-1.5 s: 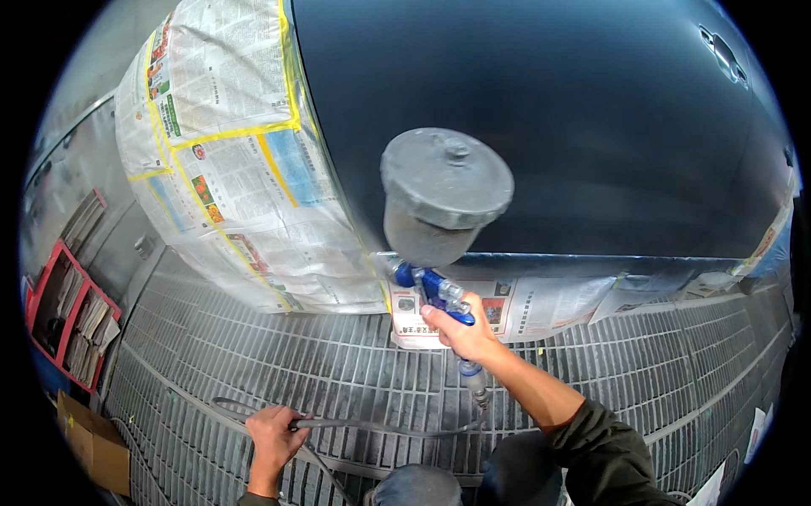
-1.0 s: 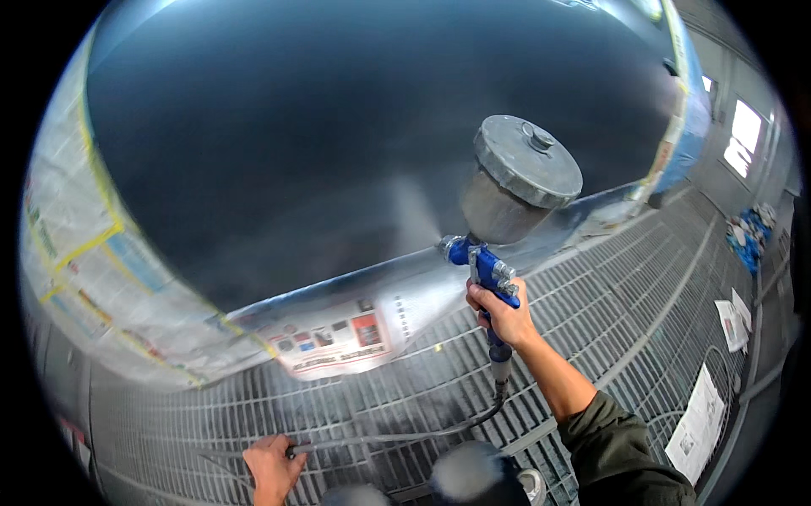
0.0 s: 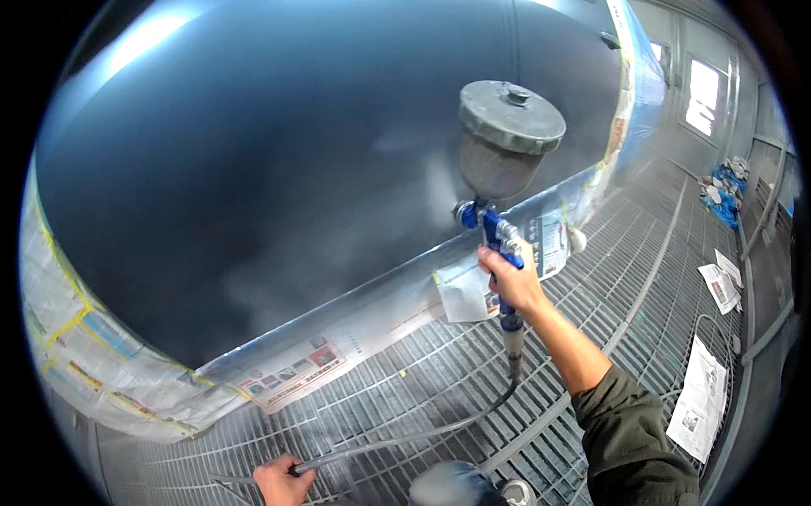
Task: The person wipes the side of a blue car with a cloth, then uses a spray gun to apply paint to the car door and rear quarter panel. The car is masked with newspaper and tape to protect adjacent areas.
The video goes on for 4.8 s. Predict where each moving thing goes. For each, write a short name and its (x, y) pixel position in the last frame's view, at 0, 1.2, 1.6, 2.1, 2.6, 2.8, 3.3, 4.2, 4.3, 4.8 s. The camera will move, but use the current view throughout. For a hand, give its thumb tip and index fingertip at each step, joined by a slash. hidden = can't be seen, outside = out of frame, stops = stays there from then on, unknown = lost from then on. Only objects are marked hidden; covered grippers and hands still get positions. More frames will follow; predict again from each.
blue spray gun with grey cup: (489, 215) (258, 271) (500, 184) (566, 137) (321, 193) (183, 250) (103, 243) (603, 86) (597, 79) (332, 44)
dark grey air hose: (418, 436) (294, 484) (444, 435) (491, 403) (307, 479) (249, 499) (228, 498) (536, 372) (516, 376) (306, 476)
left hand: (310, 471)/(296, 470) (244, 504)/(229, 503) (341, 490)/(322, 485) (358, 476)/(342, 466) (239, 504)/outside outside outside (393, 489)/(364, 477) (375, 484)/(351, 478) (241, 500)/outside
right hand: (479, 249)/(483, 255) (263, 320)/(273, 319) (499, 218)/(498, 222) (557, 164)/(558, 165) (320, 248)/(328, 249) (189, 306)/(201, 307) (112, 291)/(126, 291) (594, 109)/(594, 116) (588, 102)/(589, 109) (326, 93)/(336, 104)

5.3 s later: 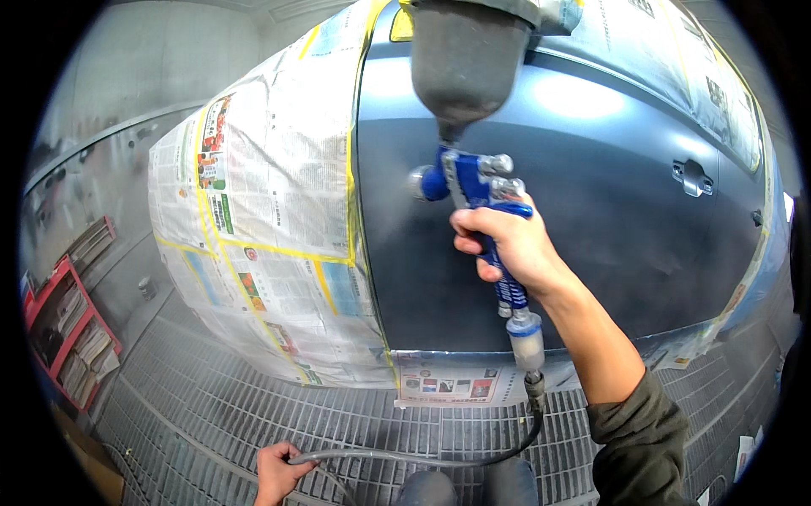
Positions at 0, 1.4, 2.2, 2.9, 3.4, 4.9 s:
blue spray gun with grey cup: (463, 173) (750, 232) (662, 414) (585, 460) (582, 459) (567, 384)
dark grey air hose: (421, 459) (692, 411) (525, 491) (430, 462) (433, 464) (395, 461)
left hand: (314, 462)/(299, 465) (577, 486)/(557, 483) (420, 470)/(412, 465) (575, 481)/(586, 472) (578, 476)/(596, 466) (551, 472)/(550, 464)
right hand: (463, 211)/(474, 226) (745, 249)/(744, 255) (652, 427)/(647, 417) (569, 481)/(567, 475) (562, 483)/(562, 479) (583, 408)/(579, 397)

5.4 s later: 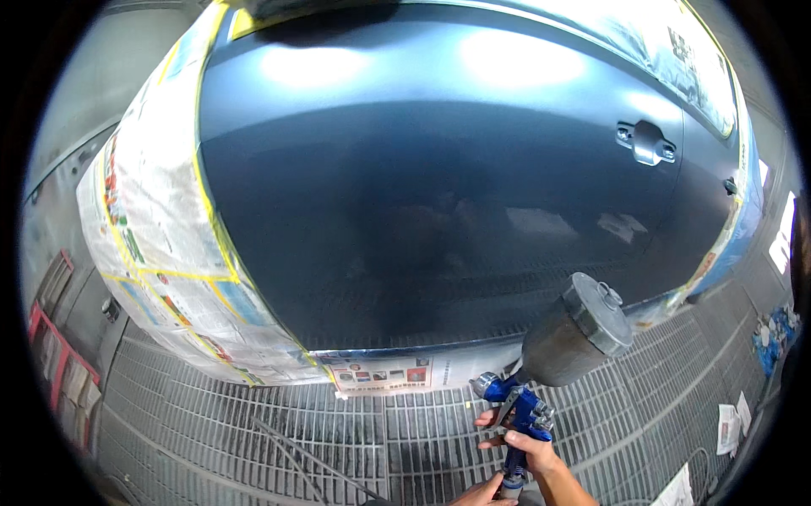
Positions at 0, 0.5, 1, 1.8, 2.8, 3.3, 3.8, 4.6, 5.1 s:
blue spray gun with grey cup: (522, 395) (765, 219) (438, 61) (714, 162) (591, 36) (586, 2) (705, 76) (761, 159) (750, 376)
dark grey air hose: (323, 466) outside outside (669, 454) outside outside (768, 357) (736, 438) hidden
left hand: (514, 501)/(512, 481) outside outside outside outside outside outside outside unknown
right hand: (507, 434)/(498, 403) (772, 242)/(730, 262) (440, 62)/(407, 87) (720, 182)/(721, 191) (615, 43)/(610, 57) (598, 7)/(597, 15) (711, 86)/(712, 94) (766, 168)/(753, 172) unknown

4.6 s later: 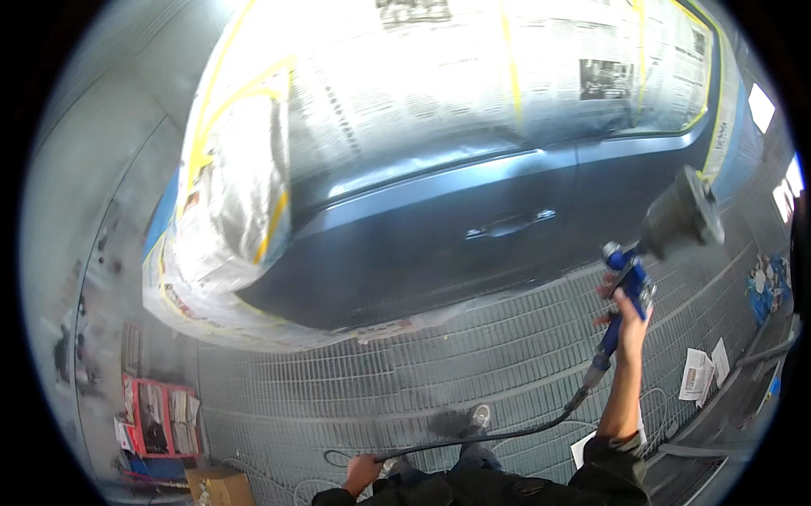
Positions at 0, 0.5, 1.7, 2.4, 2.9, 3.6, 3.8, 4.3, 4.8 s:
blue spray gun with grey cup: (632, 267) (438, 421) (299, 349) (265, 342) (234, 328) (339, 358) (286, 352) (265, 352) (391, 368)
dark grey air hose: (482, 438) (345, 482) (239, 381) (209, 374) (192, 376) (234, 369) (224, 384) (228, 398) (271, 390)
left hand: (385, 463)/(376, 468) (289, 487)/(287, 490) (206, 388)/(204, 392) (186, 367)/(187, 378) (175, 360)/(178, 372) (210, 378)/(204, 386) (206, 378)/(200, 383) (208, 390)/(203, 392) (235, 395)/(226, 400)
right hand: (618, 290)/(617, 272) (421, 440)/(422, 419) (294, 357)/(303, 340) (254, 354)/(263, 338) (227, 344)/(230, 330) (326, 364)/(332, 355) (276, 369)/(280, 360) (258, 368)/(259, 360) (371, 383)/(387, 365)

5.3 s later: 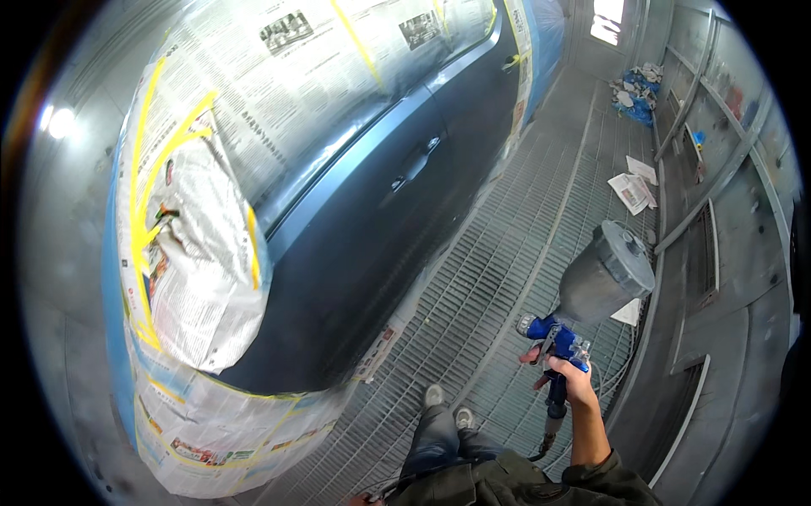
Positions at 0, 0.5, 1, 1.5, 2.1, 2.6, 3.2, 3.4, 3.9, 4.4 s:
blue spray gun with grey cup: (559, 333) (609, 191) (605, 129) (572, 79) (548, 47) outside outside outside outside outside
dark grey air hose: (456, 463) (473, 362) (528, 278) (593, 212) (584, 164) (604, 91) (590, 55) (586, 52) (587, 48) (589, 64)
left hand: (373, 496)/(368, 492) (420, 432)/(414, 443) (459, 369)/(453, 378) (515, 321)/(505, 332) (520, 275)/(523, 288) (546, 193)/(539, 207) (553, 175)/(547, 189) stops
right hand: (553, 359)/(540, 340) (604, 213)/(592, 210) (606, 139)/(597, 143) (579, 88)/(570, 89) (556, 56)/(547, 56) (559, 6)/(551, 5) outside outside outside outside

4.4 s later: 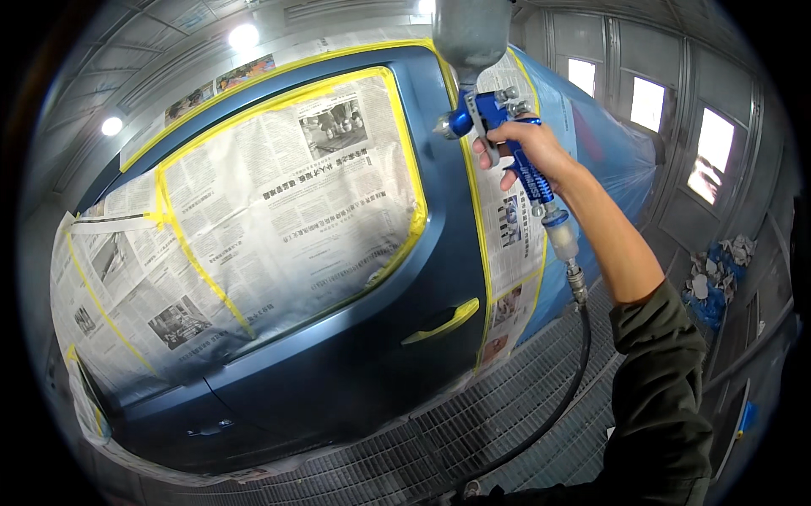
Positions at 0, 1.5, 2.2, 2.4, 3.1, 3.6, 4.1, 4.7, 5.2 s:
blue spray gun with grey cup: (482, 109) (505, 213) (559, 275) (549, 305) (542, 277) (503, 226) (478, 249) (285, 357) (245, 400)
dark grey air hose: (547, 425) (504, 466) (533, 496) (495, 487) (519, 469) (500, 466) (500, 486) outside outside
left hand: outside outside outside (528, 446)/(534, 428) (523, 479)/(531, 465) outside outside outside outside
right hand: (495, 131)/(486, 137) (511, 239)/(510, 247) (565, 305)/(546, 288) (549, 339)/(531, 319) (535, 311)/(524, 290) (503, 258)/(501, 261) (483, 279)/(484, 282) (296, 388)/(297, 385) (258, 424)/(261, 422)

